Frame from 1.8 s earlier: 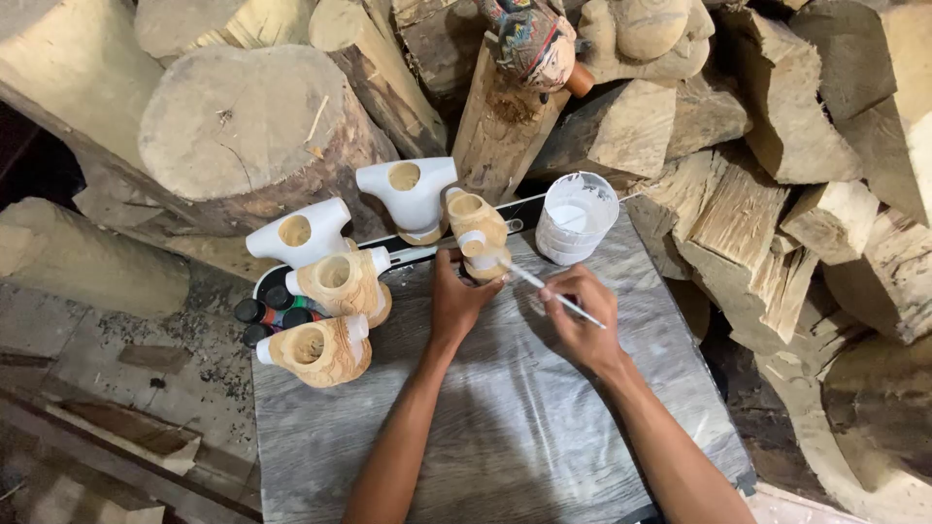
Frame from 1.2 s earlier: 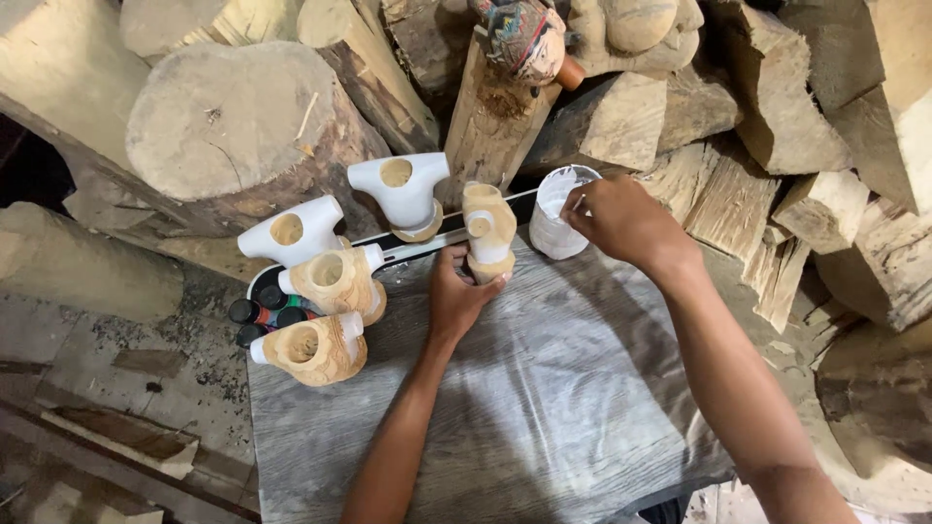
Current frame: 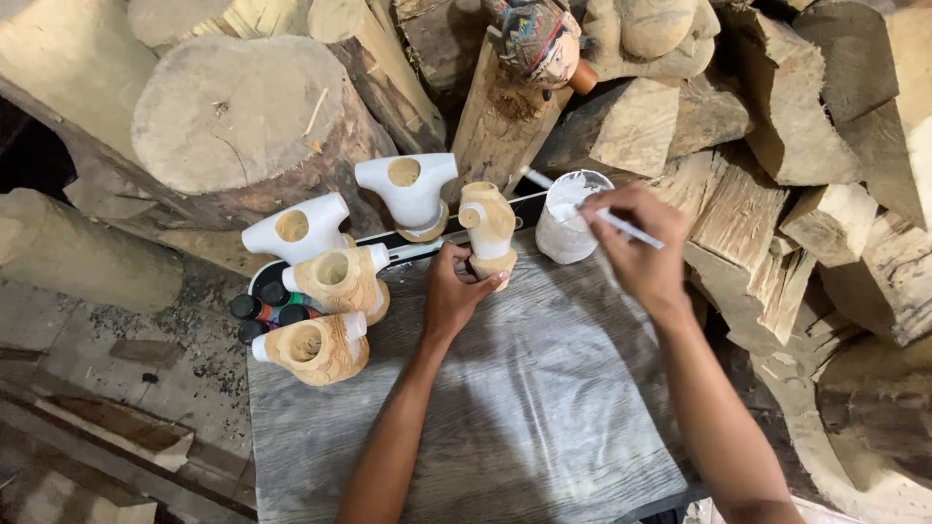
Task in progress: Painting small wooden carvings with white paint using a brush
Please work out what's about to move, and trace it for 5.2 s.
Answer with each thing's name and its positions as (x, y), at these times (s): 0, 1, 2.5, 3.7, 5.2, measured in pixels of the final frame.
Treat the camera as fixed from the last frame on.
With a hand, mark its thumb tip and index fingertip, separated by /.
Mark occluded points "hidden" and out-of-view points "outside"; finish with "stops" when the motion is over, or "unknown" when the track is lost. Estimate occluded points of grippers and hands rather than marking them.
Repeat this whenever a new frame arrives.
thin white paintbrush: (619, 224) (531, 260) (543, 259) (537, 258) (532, 269)
right hand: (575, 213)/(582, 209) (530, 265)/(525, 267) (533, 262)/(540, 265) (519, 257)/(518, 258) (517, 266)/(522, 269)

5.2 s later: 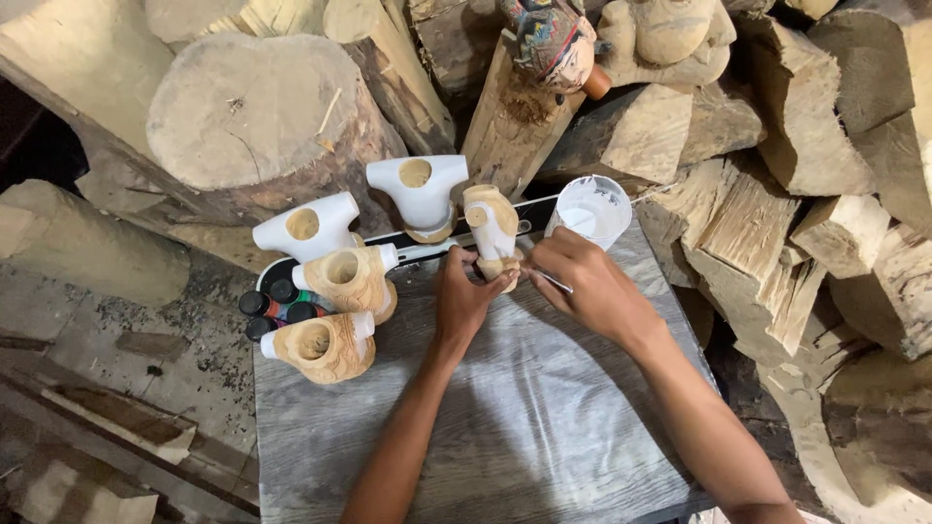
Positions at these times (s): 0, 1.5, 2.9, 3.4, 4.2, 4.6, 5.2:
thin white paintbrush: (542, 275) (540, 254) (542, 265) (548, 250) (536, 259) stops
right hand: (527, 272)/(532, 274) (528, 259)/(533, 262) (533, 265)/(536, 269) (534, 254)/(535, 253) (535, 269)/(535, 269) (534, 263)/(533, 264) (523, 261)/(520, 260)

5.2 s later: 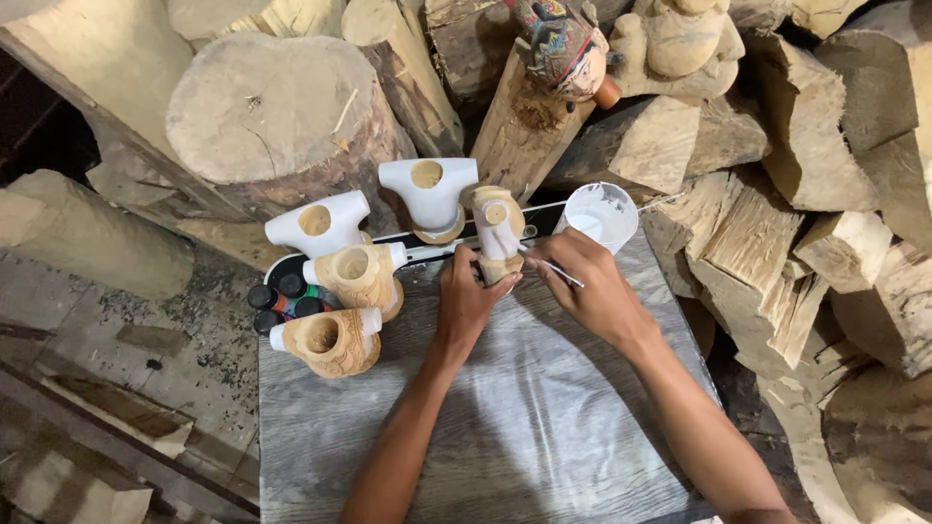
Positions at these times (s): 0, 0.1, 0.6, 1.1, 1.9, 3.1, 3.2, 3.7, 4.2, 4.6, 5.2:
thin white paintbrush: (542, 261) (537, 256) (542, 257) (546, 260) (561, 256) (549, 252) (556, 250) (546, 255) (548, 260) (545, 260) (636, 233)
right hand: (532, 263)/(529, 262) (533, 261)/(531, 259) (532, 258)/(530, 261) (534, 262)/(539, 263) (548, 256)/(552, 256) (537, 253)/(537, 248) (548, 247)/(546, 246) (536, 258)/(534, 253) (545, 269)/(545, 266) (546, 271)/(547, 268) (612, 235)/(617, 223)

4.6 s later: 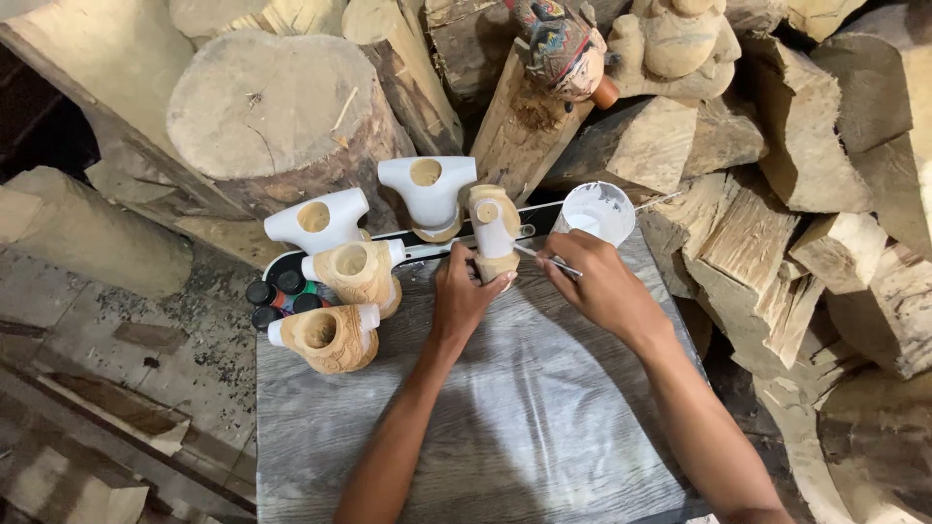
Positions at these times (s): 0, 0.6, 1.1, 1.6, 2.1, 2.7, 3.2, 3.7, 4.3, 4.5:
thin white paintbrush: (543, 258) (634, 231) (614, 225) (653, 197) (555, 250) (537, 259) (536, 253) (537, 255) (534, 261) (529, 263)
right hand: (544, 269)/(545, 266) (610, 233)/(615, 221) (607, 239)/(620, 247) (655, 186)/(644, 197) (544, 253)/(544, 251) (532, 262)/(535, 267) (531, 255)/(527, 256) (531, 257)/(528, 260) (525, 266)/(525, 266) (523, 264)/(521, 266)

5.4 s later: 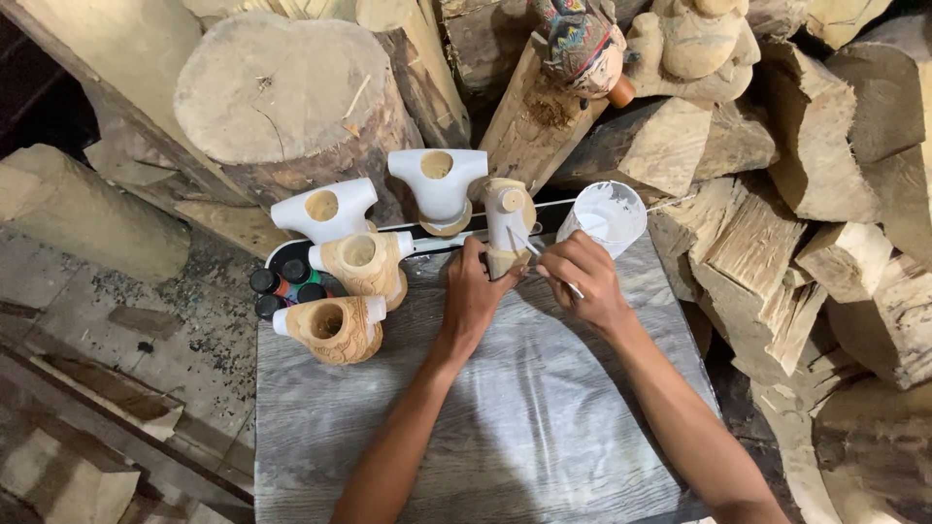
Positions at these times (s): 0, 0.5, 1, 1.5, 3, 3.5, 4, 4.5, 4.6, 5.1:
thin white paintbrush: (546, 263) (550, 256) (539, 260) (554, 251) (541, 262) (552, 252) (551, 250) (560, 249) (557, 247) (550, 248)
right hand: (535, 264)/(535, 265) (543, 261)/(540, 261) (529, 260)/(529, 262) (547, 254)/(543, 253) (534, 263)/(530, 264) (543, 256)/(539, 255) (546, 255)/(541, 254) (555, 254)/(548, 251) (553, 251)/(546, 247) (548, 253)/(542, 250)

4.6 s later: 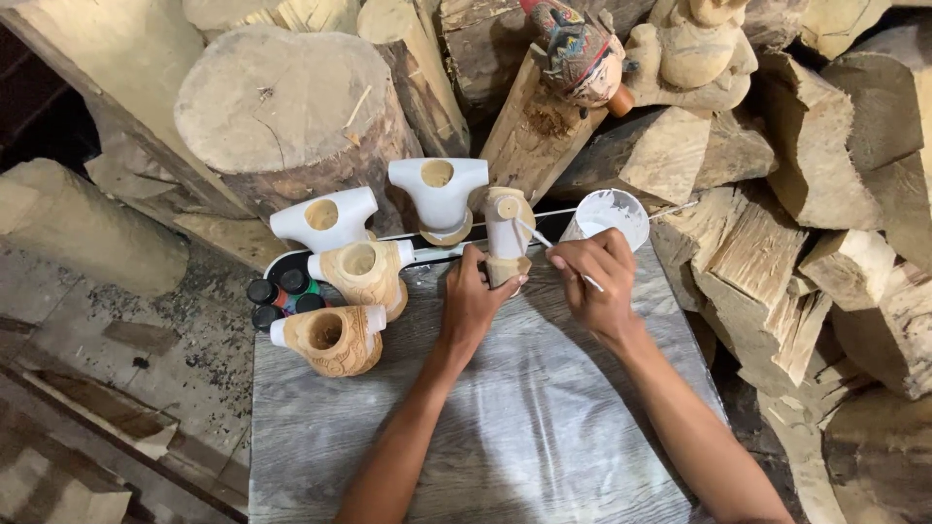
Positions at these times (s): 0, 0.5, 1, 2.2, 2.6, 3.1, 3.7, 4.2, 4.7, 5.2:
thin white paintbrush: (559, 253) (552, 255) (557, 255) (634, 217) (659, 202) (647, 211) (589, 235) (569, 238) stops
right hand: (556, 257)/(549, 253) (550, 259)/(544, 257) (553, 256)/(546, 254) (587, 223)/(608, 249) (653, 184)/(642, 215) (637, 196)/(623, 226) (586, 241)/(581, 239) (568, 246)/(559, 243) (565, 246)/(557, 244) (566, 250)/(559, 251)

